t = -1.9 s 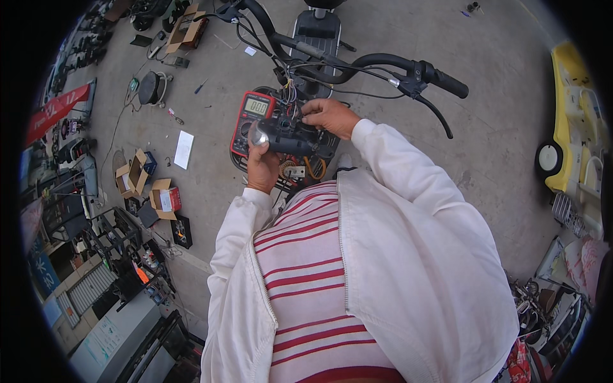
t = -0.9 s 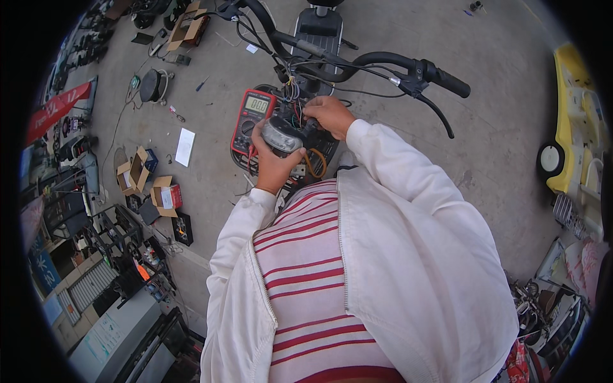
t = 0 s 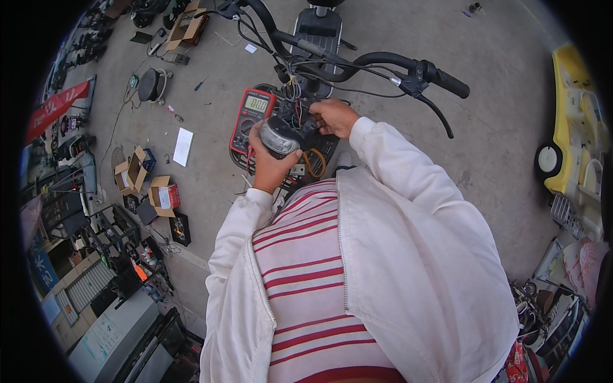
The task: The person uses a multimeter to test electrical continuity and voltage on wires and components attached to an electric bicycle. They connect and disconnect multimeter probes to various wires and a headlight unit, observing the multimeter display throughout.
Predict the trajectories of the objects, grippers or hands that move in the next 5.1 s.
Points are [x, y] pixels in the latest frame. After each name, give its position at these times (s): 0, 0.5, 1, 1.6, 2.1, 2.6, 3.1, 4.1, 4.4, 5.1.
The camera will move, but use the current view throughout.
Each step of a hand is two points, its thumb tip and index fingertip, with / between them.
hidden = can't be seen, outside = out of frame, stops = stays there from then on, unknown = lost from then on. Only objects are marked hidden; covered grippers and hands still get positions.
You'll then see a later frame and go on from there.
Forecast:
black headlight unit with clear lens: [282, 137] [281, 137] [280, 138] [280, 143] [281, 140] [279, 138] [287, 132] [290, 124] [294, 124] [297, 128]
left hand: [299, 152]/[264, 122] [298, 153]/[263, 123] [293, 155]/[258, 125] [296, 157]/[254, 130] [270, 152]/[253, 127] [264, 150]/[256, 123] [272, 137]/[264, 115] [276, 128]/[272, 119] [279, 120]/[278, 115] [280, 122]/[276, 116]
right hand: [310, 110]/[313, 115] [310, 110]/[308, 111] [308, 114]/[302, 110] [301, 113]/[296, 110] [303, 123]/[299, 115] [299, 120]/[295, 114] [300, 118]/[298, 112] [310, 114]/[314, 110] [307, 112]/[311, 113] [304, 116]/[308, 118]

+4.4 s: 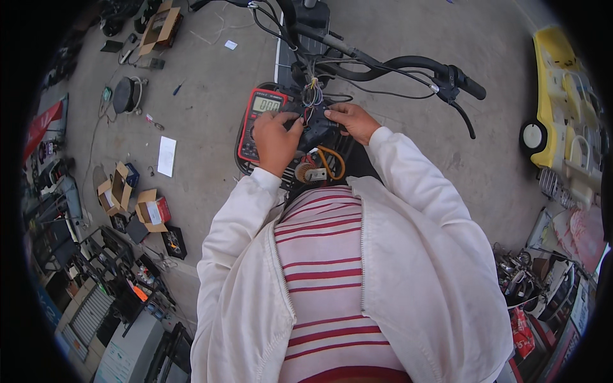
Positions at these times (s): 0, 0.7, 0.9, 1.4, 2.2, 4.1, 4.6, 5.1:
black headlight unit with clear lens: [311, 125] [314, 134] [312, 137] [308, 138] [305, 149] [320, 152] stops
right hand: [325, 112]/[325, 113] [324, 117]/[324, 118] [325, 118]/[325, 120] [322, 118]/[323, 118] [322, 113]/[323, 104] [317, 110]/[316, 109] [309, 114]/[310, 111] [312, 113]/[313, 111]

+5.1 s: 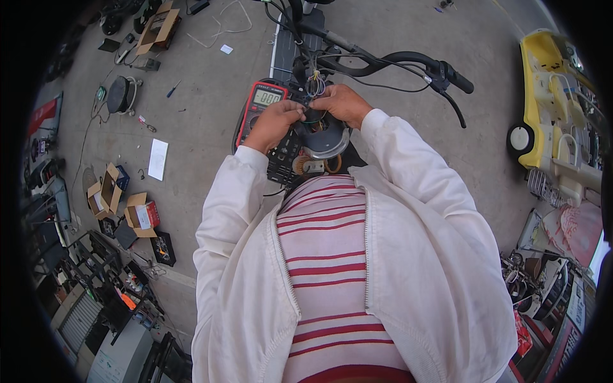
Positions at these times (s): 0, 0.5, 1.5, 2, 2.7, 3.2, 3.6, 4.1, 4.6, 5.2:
black headlight unit with clear lens: [324, 135] [324, 135] [324, 135] [324, 135] [324, 135] [324, 135] [324, 135] [330, 140] [326, 126] [315, 114]
bundle of thin coloured wires: [314, 92] [314, 91] [314, 90] [314, 90] [314, 89] [315, 89] [314, 91] [316, 89] [314, 84] [314, 72]
left hand: [300, 112]/[305, 110] [302, 111]/[306, 112] [304, 114]/[307, 111] [305, 111]/[307, 110] [305, 110]/[307, 112] [305, 109]/[307, 111] [303, 109]/[306, 112] [306, 105]/[306, 102] [294, 86]/[297, 105] [299, 89]/[313, 90]
right hand: [313, 105]/[313, 104] [312, 105]/[312, 104] [313, 106]/[314, 106] [313, 106]/[313, 105] [313, 104]/[312, 104] [312, 101]/[313, 102] [339, 99]/[340, 95] [331, 128]/[336, 113] [349, 110]/[335, 124] [341, 152]/[342, 145]

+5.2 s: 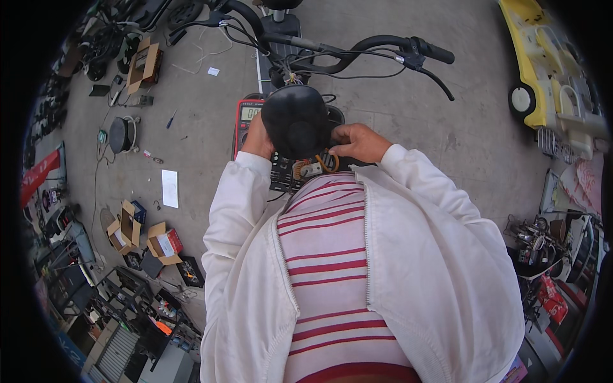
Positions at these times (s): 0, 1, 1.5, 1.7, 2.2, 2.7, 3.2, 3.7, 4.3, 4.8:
black-headed keys: [328, 152] [331, 148] [334, 139] [335, 147] [333, 151] stops
right hand: [333, 152]/[333, 144] [331, 151]/[334, 143] [337, 144]/[338, 130] [331, 151]/[334, 146] [333, 155]/[337, 154] [332, 156]/[338, 147] [332, 158]/[337, 154] [334, 153]/[326, 164] [340, 148]/[329, 161] [328, 161]/[332, 160]

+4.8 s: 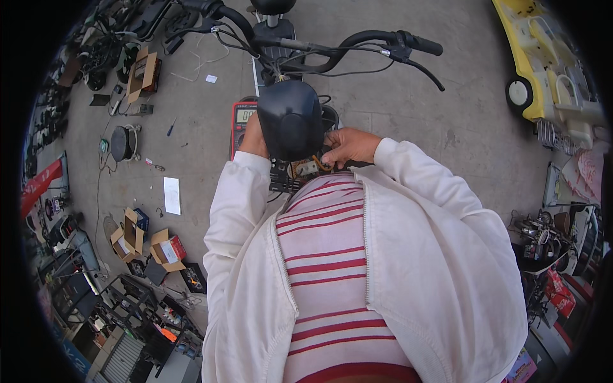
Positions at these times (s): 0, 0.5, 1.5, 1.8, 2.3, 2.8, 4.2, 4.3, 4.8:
black headlight unit with clear lens: [289, 121] [290, 121] [289, 122] [288, 122] [289, 124] [305, 125] [315, 116] stops
left hand: [276, 97]/[290, 94] [276, 98]/[289, 96] [275, 98]/[290, 97] [274, 98]/[289, 95] [271, 100]/[286, 100] [274, 106]/[280, 123] [280, 122]/[281, 119] [284, 121]/[284, 116] [305, 109]/[301, 106]
right hand: [322, 158]/[326, 157] [322, 160]/[325, 155] [325, 154]/[323, 160] [328, 142]/[324, 162] [321, 156]/[327, 158] [321, 111]/[316, 106] [293, 105]/[299, 101] stops

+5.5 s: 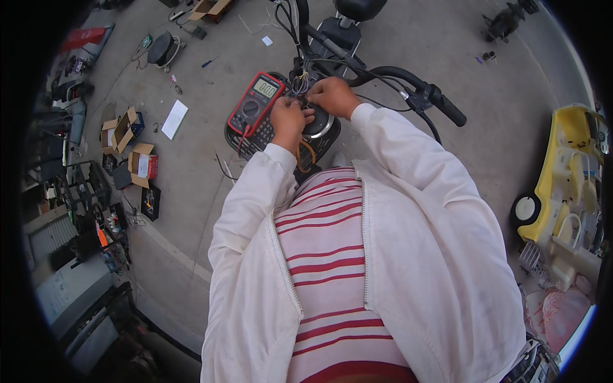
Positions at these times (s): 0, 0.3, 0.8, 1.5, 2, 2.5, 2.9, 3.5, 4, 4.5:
bundle of thin coloured wires: [300, 87] [304, 86] [291, 88] [299, 73] [305, 80] [305, 80] [309, 81] [311, 82] stops
left hand: [296, 99]/[299, 99] [300, 99]/[304, 97] [290, 98]/[290, 95] [296, 84]/[295, 85] [304, 94]/[301, 94] [306, 97]/[303, 97] [312, 99]/[313, 98] stops
right hand: [309, 99]/[311, 97] [312, 97]/[314, 96] [301, 92]/[299, 74] [302, 54]/[307, 55] [310, 94]/[312, 92] [313, 95]/[315, 93] [323, 94]/[322, 89] [317, 91]/[322, 96] [317, 93]/[323, 97] [328, 93]/[331, 92]

